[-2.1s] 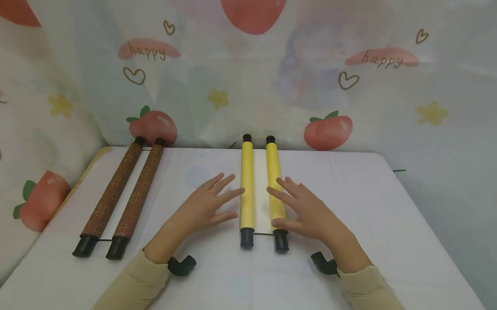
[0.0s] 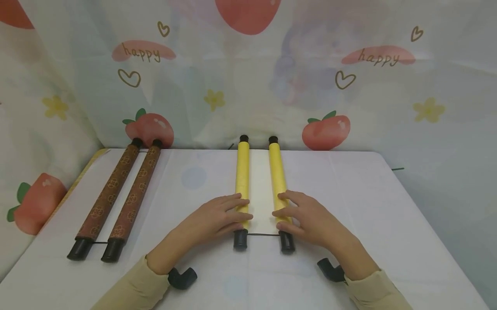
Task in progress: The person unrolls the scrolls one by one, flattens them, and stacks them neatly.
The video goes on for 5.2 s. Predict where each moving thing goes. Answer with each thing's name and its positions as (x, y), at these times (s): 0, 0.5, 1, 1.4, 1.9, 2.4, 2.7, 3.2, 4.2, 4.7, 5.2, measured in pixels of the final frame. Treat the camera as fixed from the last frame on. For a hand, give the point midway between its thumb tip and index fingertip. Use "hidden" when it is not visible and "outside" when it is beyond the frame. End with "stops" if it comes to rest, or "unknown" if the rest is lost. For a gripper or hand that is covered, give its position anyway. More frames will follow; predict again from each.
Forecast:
left hand: (255, 223) (252, 222) (252, 221) (250, 221) (249, 221) (247, 221) (248, 219) (245, 218) (242, 217) (242, 214) (241, 211)
right hand: (284, 221) (284, 219) (287, 219) (289, 218) (291, 219) (293, 217) (293, 217) (295, 217) (299, 216) (301, 213) (303, 215)

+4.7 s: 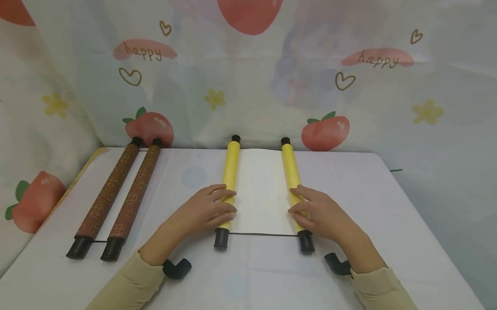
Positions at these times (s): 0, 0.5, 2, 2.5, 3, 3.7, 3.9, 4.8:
left hand: (242, 214) (241, 210) (231, 213) (231, 212) (229, 213) (228, 212) (228, 211) (224, 210)
right hand: (301, 213) (303, 215) (312, 216) (314, 216) (316, 215) (319, 215) stops

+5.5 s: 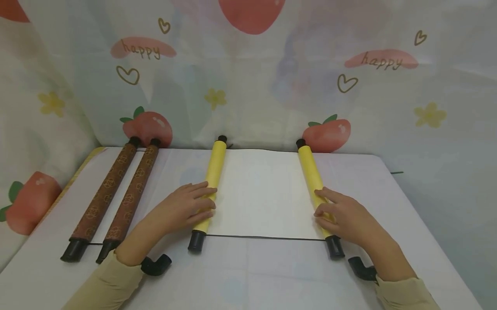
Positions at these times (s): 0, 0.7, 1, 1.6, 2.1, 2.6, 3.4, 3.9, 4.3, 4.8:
left hand: (222, 211) (219, 211) (220, 209) (217, 209) (215, 208) (214, 207) (213, 207) (211, 209) stops
right hand: (325, 219) (328, 217) (328, 217) (331, 216) (333, 215) (332, 215) (336, 214) (337, 216) stops

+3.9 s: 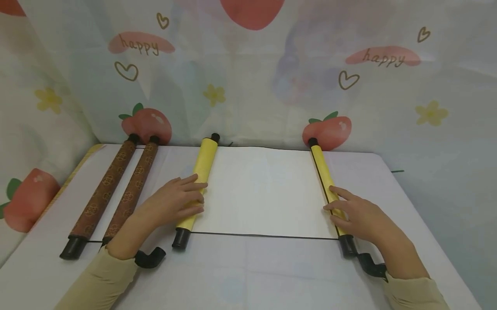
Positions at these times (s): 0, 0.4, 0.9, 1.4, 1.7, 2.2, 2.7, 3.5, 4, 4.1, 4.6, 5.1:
yellow scroll: (264, 187) (264, 187) (265, 187) (262, 187) (262, 188) (261, 188) (259, 188) (258, 188) (257, 188) (257, 188) (256, 188) (253, 189)
left hand: (210, 207) (210, 206) (208, 207) (206, 205) (203, 203) (201, 202) (197, 201) (192, 203) (190, 202) (189, 203) (184, 204) (179, 204)
right hand: (337, 214) (336, 216) (339, 216) (339, 216) (342, 216) (342, 216) (343, 217) (346, 220) (350, 222) (350, 221) (351, 224) (347, 220)

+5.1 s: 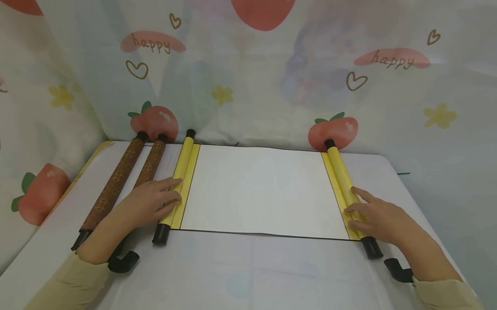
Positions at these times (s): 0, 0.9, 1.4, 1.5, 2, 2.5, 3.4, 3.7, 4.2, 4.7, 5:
brown patterned scroll: (127, 186) (127, 186) (127, 186) (127, 186) (127, 186) (127, 188) (128, 188) (130, 184) (133, 171) (168, 167) (191, 167)
left hand: (187, 202) (181, 201) (137, 194) (130, 192) (120, 190) (123, 186) (135, 187) (136, 183) (140, 176) (176, 173) (201, 172)
right hand: (353, 220) (325, 211) (246, 206) (230, 205) (163, 205) (154, 203) (138, 197) (143, 189) (149, 186) (179, 177) (202, 173)

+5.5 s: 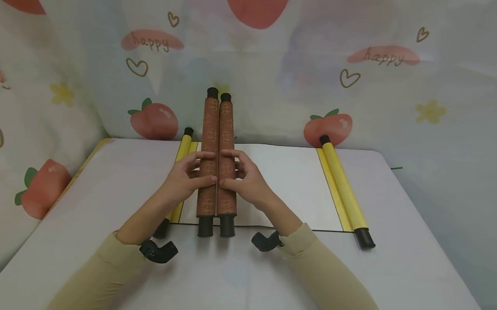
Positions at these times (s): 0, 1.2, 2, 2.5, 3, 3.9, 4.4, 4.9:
brown patterned scroll: (217, 159) (234, 163) (237, 167) (236, 167) (238, 167) stops
left hand: (225, 166) (238, 170) (237, 172) (236, 171) (235, 170) stops
right hand: (230, 167) (248, 168) (251, 169) (251, 169) (254, 167) (260, 166) stops

